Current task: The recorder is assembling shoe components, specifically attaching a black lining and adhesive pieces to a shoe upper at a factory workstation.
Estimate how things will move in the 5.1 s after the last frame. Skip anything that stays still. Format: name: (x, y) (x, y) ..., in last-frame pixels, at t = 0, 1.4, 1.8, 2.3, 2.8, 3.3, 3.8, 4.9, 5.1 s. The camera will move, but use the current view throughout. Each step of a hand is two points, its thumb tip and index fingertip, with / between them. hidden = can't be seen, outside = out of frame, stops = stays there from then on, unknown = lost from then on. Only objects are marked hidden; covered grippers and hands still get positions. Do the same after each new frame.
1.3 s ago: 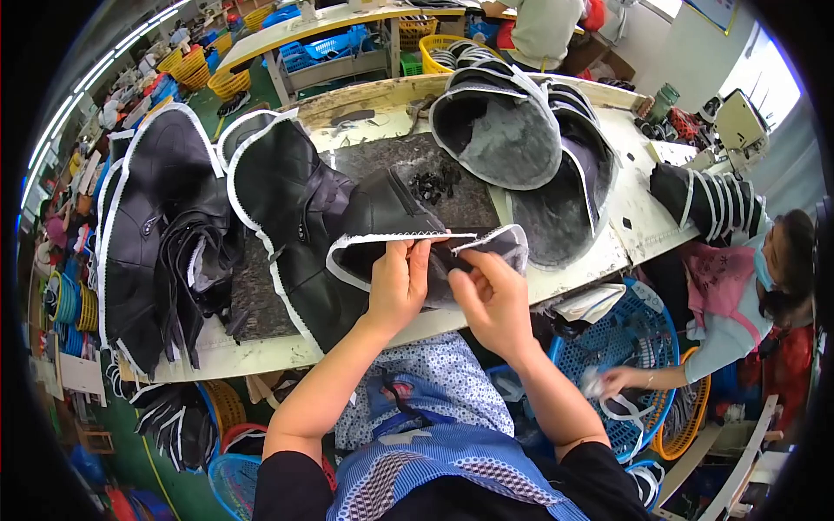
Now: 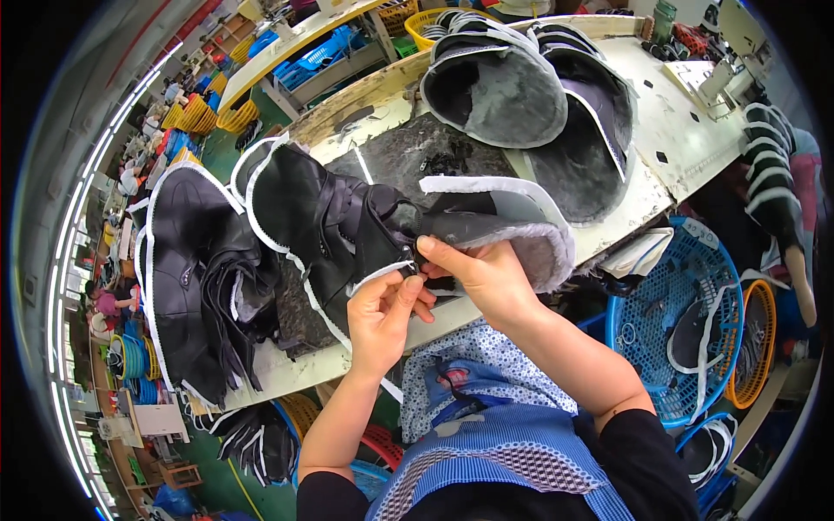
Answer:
black fur-lined boot upper with white trim: (450, 234) (456, 259) (457, 259) (449, 279) (432, 298) (413, 286) (410, 286) (409, 325) (398, 327)
left hand: (414, 283)/(417, 281) (426, 273)/(415, 267) (433, 279)/(430, 269) (436, 279)/(441, 287) (420, 309)/(423, 321) (391, 287)/(398, 298) (386, 290)/(401, 294) (412, 368)/(406, 333) (416, 366)/(387, 307)
right hand: (427, 240)/(425, 242) (452, 280)/(457, 284) (455, 291)/(455, 279) (477, 268)/(475, 238) (435, 290)/(454, 281) (410, 274)/(428, 278) (415, 258)/(435, 260) (440, 232)/(443, 235) (414, 293)/(425, 271)

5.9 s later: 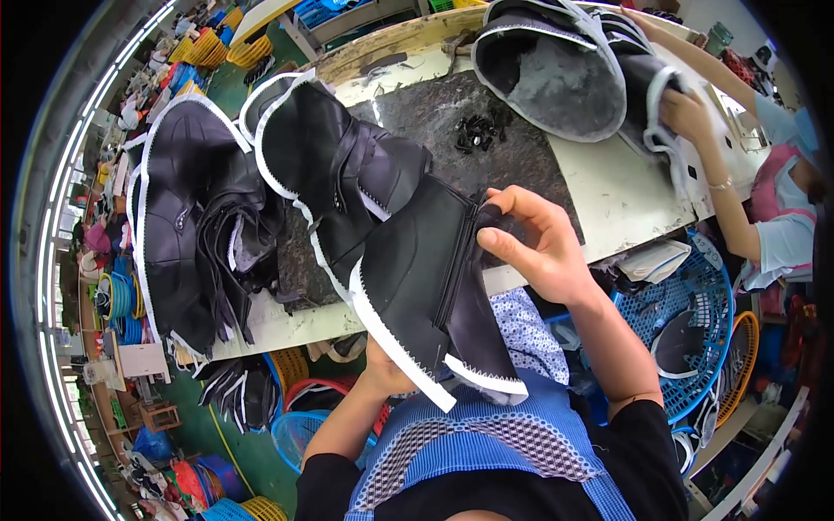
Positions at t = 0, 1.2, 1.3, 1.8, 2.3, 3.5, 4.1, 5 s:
black fur-lined boot upper with white trim: (433, 287) (602, 122) stops
black fur-lined boot upper with white trim: (332, 176) (365, 195) (369, 196) (365, 195) (373, 198) (408, 183) (397, 178) (328, 89)
small black zipper slider: hidden hidden hidden (534, 199) (492, 293) (515, 264) (520, 242) hidden
left hand: (441, 350)/(432, 311) (391, 261)/(360, 239) (395, 265)/(370, 241) (441, 314)/(446, 304) (460, 320)/(454, 307) (499, 259)/(505, 244) (512, 272)/(517, 256) (352, 151)/(360, 109)
right hand: (482, 237)/(484, 221) (495, 143)/(503, 137) (494, 139)/(505, 134) (534, 186)/(534, 199) (495, 292)/(493, 296) (524, 264)/(528, 256) (520, 254)/(523, 246) (518, 194)/(532, 143)

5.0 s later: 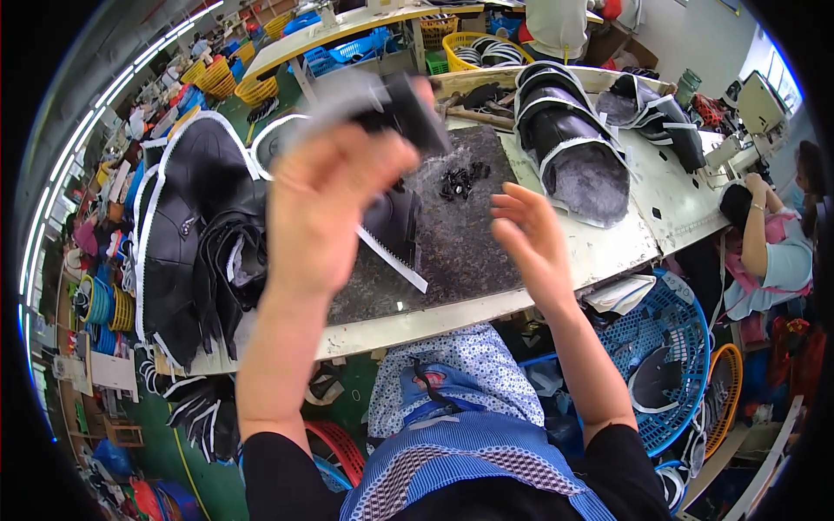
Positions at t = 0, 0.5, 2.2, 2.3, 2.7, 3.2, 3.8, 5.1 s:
black fur-lined boot upper with white trim: (358, 124) (363, 225) (392, 267) (391, 268) (386, 270) (391, 281) (388, 276) (372, 307)
small black zipper slider: hidden hidden (359, 290) (361, 291) (365, 294) (376, 287) (391, 277) hidden
left hand: (385, 157)/(394, 131) (255, 93)/(271, 99) (366, 311)/(367, 313) (366, 313)/(368, 313) (373, 319)/(375, 316) (367, 313)/(364, 305) (386, 288)/(383, 292) (363, 346)/(360, 350)
right hand: (497, 226)/(509, 187) (443, 227)/(449, 205) (392, 273)/(384, 271) (390, 275)/(382, 273) (378, 286)/(372, 291) (384, 302)/(382, 291) (420, 281)/(420, 256) (381, 333)/(389, 335)

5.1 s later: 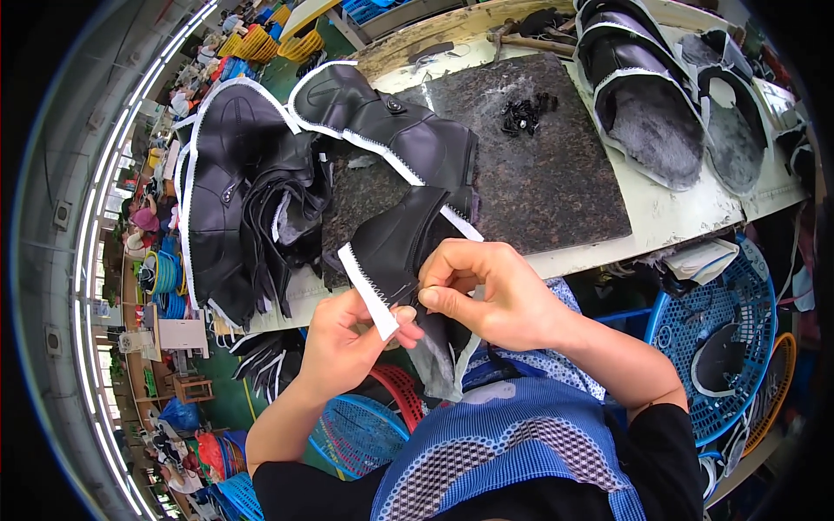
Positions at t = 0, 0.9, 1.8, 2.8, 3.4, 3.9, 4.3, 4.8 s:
black fur-lined boot upper with white trim: (417, 267) (422, 267) (432, 264) (424, 300) (420, 281) (421, 288) (430, 230) (469, 248)
small black zipper slider: hidden hidden hidden hidden (454, 209) (453, 215) (484, 210) (522, 203)
left hand: (406, 313)/(405, 314) (419, 325)/(422, 330) (443, 335)/(450, 321) (413, 341)/(419, 280) (420, 338)/(428, 274) (432, 341)/(429, 282) (507, 324)/(489, 244) (455, 307)/(467, 244)
right hand: (427, 298)/(437, 299) (439, 294)/(450, 291) (468, 289)/(472, 278) (450, 268)/(450, 230) (451, 236)/(458, 239) (439, 264)/(454, 249) (481, 306)/(505, 189) (516, 238)/(522, 165)

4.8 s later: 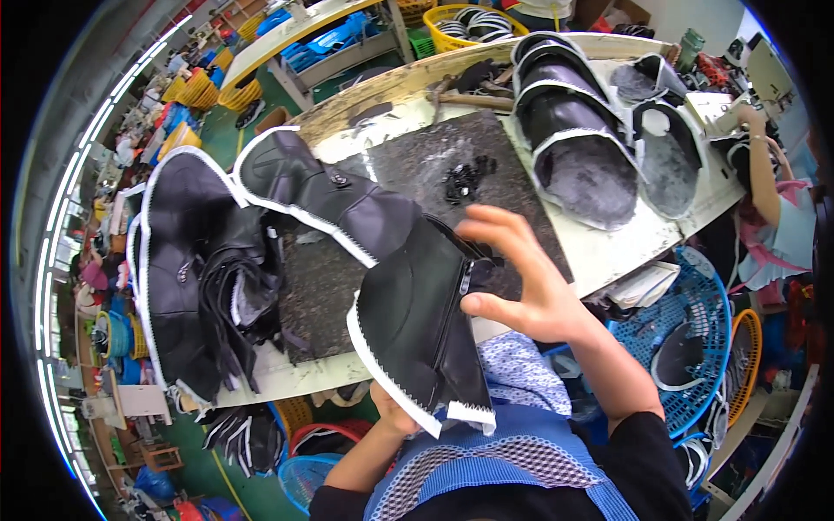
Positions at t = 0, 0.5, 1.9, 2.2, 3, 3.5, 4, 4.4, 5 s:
black fur-lined boot upper with white trim: (424, 326) (385, 354) (392, 351) (391, 349) (368, 358) (351, 361) (345, 364) (346, 363) (355, 358)
left hand: (420, 380)/(421, 320) (379, 399)/(386, 350) (400, 416)/(392, 403) (388, 421)/(384, 400) (372, 414)/(371, 406) (354, 414)/(351, 383) (346, 408)/(337, 380) (350, 409)/(332, 377) (382, 406)/(378, 391)
right hand: (466, 318)/(466, 248) (394, 340)/(390, 308) (388, 301)/(386, 297) (404, 306)/(401, 296) (383, 387)/(386, 379) (364, 386)/(373, 386) (361, 397)/(370, 395) (368, 378)/(370, 375) (391, 397)/(390, 384)

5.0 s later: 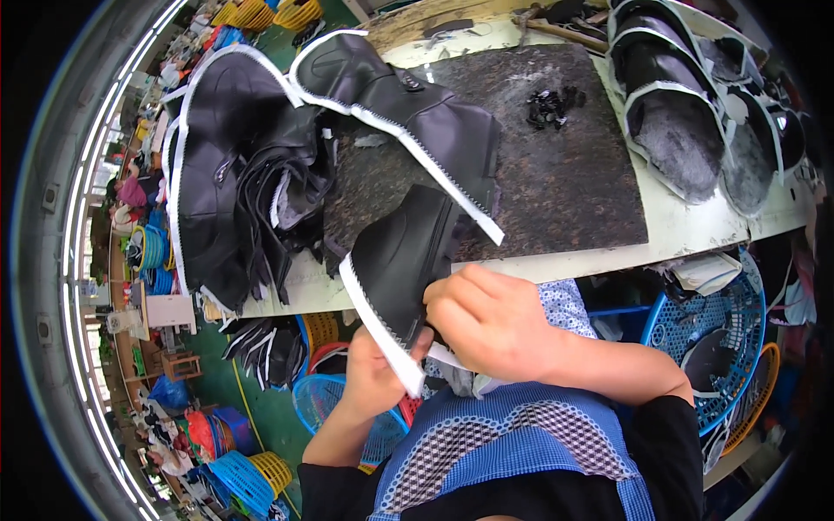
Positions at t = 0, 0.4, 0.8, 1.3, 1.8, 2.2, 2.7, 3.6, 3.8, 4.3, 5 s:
black fur-lined boot upper with white trim: (404, 276) (411, 306) (417, 294) (680, 209) (692, 149) (698, 163) stops
black fur-lined boot upper with white trim: (404, 107) (404, 107) (404, 107) (404, 107) (400, 114) (418, 147) (413, 146) (412, 148) (411, 142) (422, 124) (414, 129)
small black zipper slider: hidden (447, 228) (439, 209) hidden hidden hidden hidden hidden hidden hidden hidden
small black zipper slider: hidden hidden hidden hidden hidden hidden (576, 169) (527, 239) (532, 238) hidden hidden
left hand: (428, 336)/(427, 317) (424, 353)/(405, 299) (447, 350)/(420, 293) (501, 271)/(503, 253) (413, 141)/(380, 126) (428, 242)/(389, 212) (516, 251)/(512, 237) (493, 251)/(502, 254) (509, 242)/(518, 241) (530, 213)/(536, 203) (547, 227)/(550, 227)
right hand: (443, 326)/(447, 311) (447, 279)/(453, 248) (456, 274)/(481, 186) (729, 204)/(731, 163) (721, 176)/(746, 124) (596, 103)/(597, 103) (575, 181)/(579, 184) (533, 224)/(532, 229) (534, 230)/(529, 228) (561, 229)/(563, 219) (557, 215)/(558, 204)

